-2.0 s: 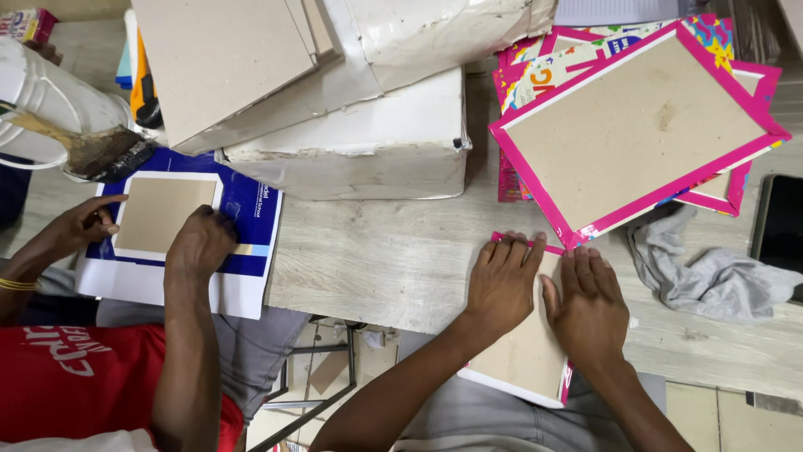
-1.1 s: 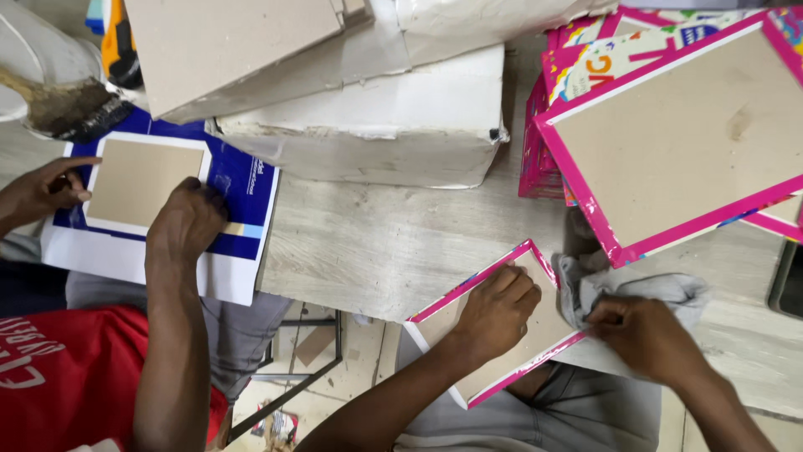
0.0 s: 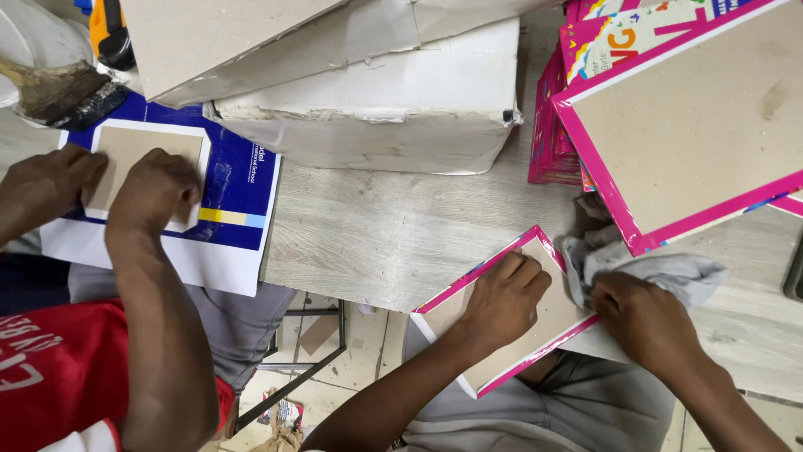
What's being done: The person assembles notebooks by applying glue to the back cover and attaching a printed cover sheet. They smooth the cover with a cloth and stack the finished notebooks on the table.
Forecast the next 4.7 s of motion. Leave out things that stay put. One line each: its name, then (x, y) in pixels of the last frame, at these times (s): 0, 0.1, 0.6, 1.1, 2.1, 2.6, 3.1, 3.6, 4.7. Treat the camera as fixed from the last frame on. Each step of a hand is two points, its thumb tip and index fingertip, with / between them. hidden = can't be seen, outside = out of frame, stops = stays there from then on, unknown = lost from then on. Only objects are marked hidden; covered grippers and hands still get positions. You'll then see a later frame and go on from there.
pink-edged printed notebook cover: (506, 314) (502, 316) (509, 321) (526, 338) (594, 409) (534, 387) (567, 437) (555, 436) outside
grey cloth: (640, 272) (649, 285) (694, 283) stops
left hand: (520, 296)/(537, 286) (523, 292)/(540, 283) (540, 277)/(535, 240) (570, 277)/(533, 247) (551, 362)/(584, 352) (480, 386)/(465, 323) (570, 400)/(559, 400) (576, 388)/(556, 392) (549, 379)/(507, 397)
right hand: (603, 302)/(604, 308) (615, 321)/(613, 322) (695, 319)/(726, 305) (595, 308)/(597, 334) (730, 365)/(658, 343) (605, 394)/(593, 391) (580, 382)/(572, 376) (584, 378)/(579, 385) (602, 401)/(581, 373)

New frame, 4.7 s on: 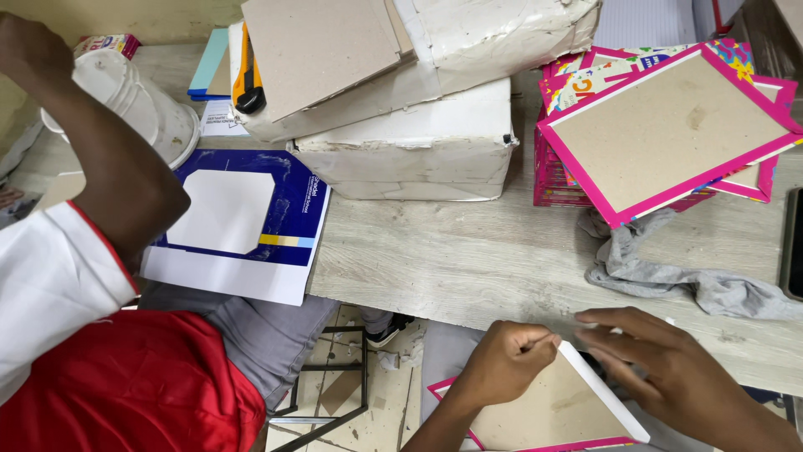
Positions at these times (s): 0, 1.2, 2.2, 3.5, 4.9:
pink-edged printed notebook cover: (542, 404) (604, 420) (569, 384) (527, 320) (489, 331)
grey cloth: (678, 279) (678, 279) (678, 279) (678, 279) (583, 304)
left hand: (553, 340)/(518, 355) (576, 347)/(573, 352) (461, 304)/(528, 313) (530, 279)/(518, 241) (501, 312)/(514, 299)
right hand: (601, 360)/(581, 338) (580, 364)/(584, 372) (626, 318)/(616, 323) (545, 296)/(578, 256) (569, 325)/(570, 327)

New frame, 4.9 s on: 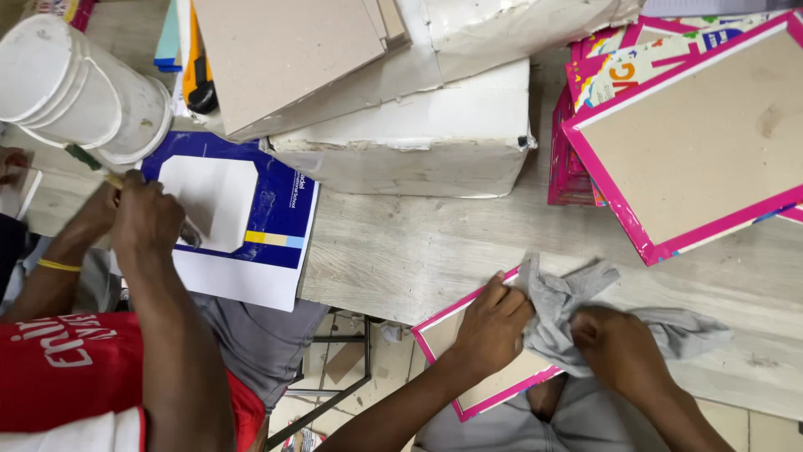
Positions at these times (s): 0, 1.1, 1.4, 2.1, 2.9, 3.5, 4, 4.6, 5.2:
pink-edged printed notebook cover: (496, 345) (511, 341) (615, 357) (606, 367) (713, 247) (598, 319) (569, 324) (607, 329) (603, 299)
grey cloth: (602, 320) outside stops
bunch of pink printed covers: (709, 132) (709, 132) (709, 132) (709, 132) (709, 132) (709, 132) (709, 132) (755, 122) (796, 213)
left hand: (511, 324)/(526, 312) (545, 297)/(515, 266) (594, 340)/(554, 323) (530, 341)/(565, 329) (559, 272)/(615, 249) (519, 323)/(505, 276) (501, 317)/(492, 305) (539, 272)/(523, 253) (519, 251)/(519, 224)
right hand: (583, 338)/(585, 341) (593, 342)/(589, 331) (679, 352)/(686, 350) (660, 393)/(610, 345) (767, 340)/(761, 288) (645, 344)/(652, 316) (632, 338)/(624, 325) outside outside

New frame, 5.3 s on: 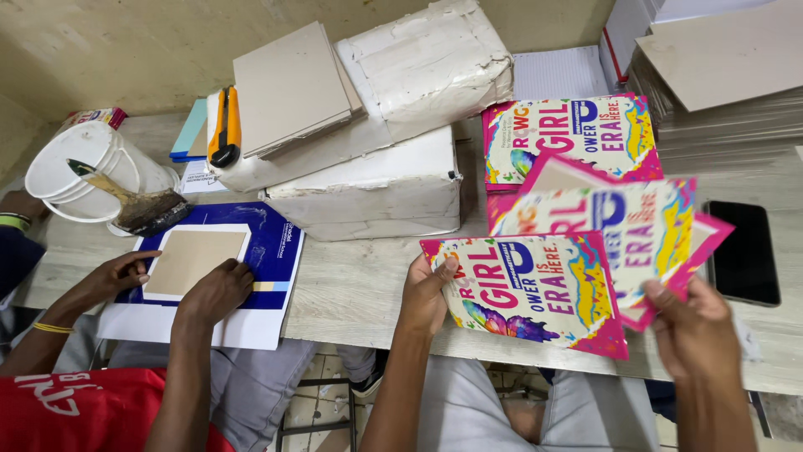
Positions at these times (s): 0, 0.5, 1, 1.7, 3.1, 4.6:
pink-edged printed notebook cover: (524, 293) hidden hidden (439, 310) hidden hidden
bunch of pink printed covers: (609, 232) (469, 292) (452, 301) (529, 165) (460, 269) (441, 293)
left hand: (455, 260)/(455, 245) (415, 295)/(401, 278) (415, 301)/(398, 301) (386, 306)/(377, 307) (398, 272)/(389, 245) (408, 326)/(389, 302)
right hand: (645, 285)/(648, 266) (520, 319)/(529, 302) (528, 296)/(523, 275) (605, 209)/(620, 210) (518, 304)/(533, 282) (500, 319)/(515, 287)

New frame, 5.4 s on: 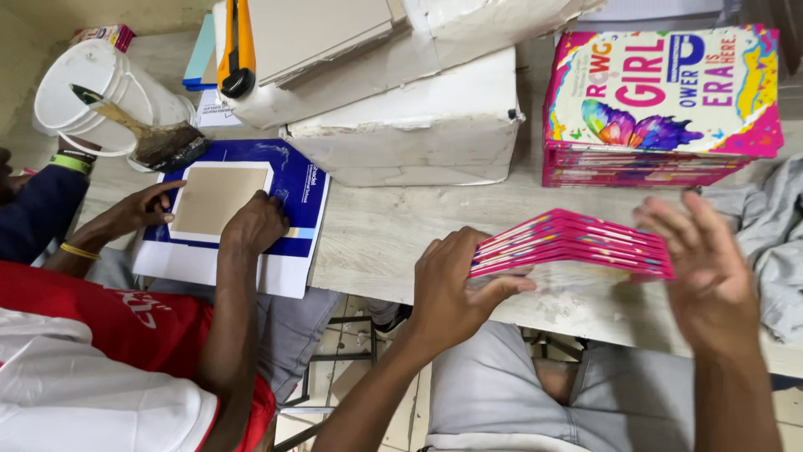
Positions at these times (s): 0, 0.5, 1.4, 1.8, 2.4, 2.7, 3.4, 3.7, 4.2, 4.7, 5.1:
bunch of pink printed covers: (567, 245) (565, 261) (574, 281) (578, 260) (564, 262) (571, 262) (573, 264) (562, 261) (617, 223) (682, 75) (692, 79)
left hand: (533, 284)/(499, 257) (545, 293)/(501, 218) (590, 306)/(545, 260) (499, 283)/(487, 252) (481, 247)/(490, 263) (482, 244)/(495, 257) (493, 265)/(492, 258) (485, 273)/(482, 243) (531, 212)/(524, 192) (583, 98)/(551, 78) (630, 152)/(552, 88)
right hand: (712, 285)/(683, 198) (591, 287)/(598, 272) (605, 328)/(621, 236) (690, 273)/(672, 231) (680, 240)/(642, 255) (669, 238)/(635, 248) (609, 293)/(632, 234) (596, 283)/(591, 290) (684, 234)/(693, 215) (785, 41)/(757, 73) (729, 156)/(788, 109)

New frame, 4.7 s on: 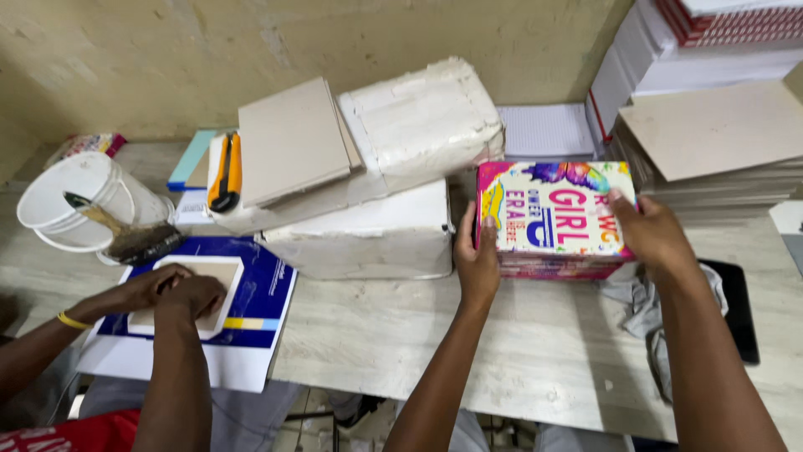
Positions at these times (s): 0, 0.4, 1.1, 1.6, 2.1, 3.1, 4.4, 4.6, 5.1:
left hand: (490, 223)/(471, 205) (529, 261)/(471, 213) (522, 261)/(480, 221) (511, 257)/(470, 212) (508, 247)/(476, 207) (512, 253)/(476, 215) (508, 250)/(488, 218) (494, 253)/(486, 217) (491, 252)/(483, 214)
right hand: (612, 191)/(606, 207) (600, 263)/(633, 231) (601, 257)/(621, 234) (618, 257)/(656, 216) (619, 250)/(647, 213) (597, 258)/(621, 236) (626, 247)/(654, 221) stops

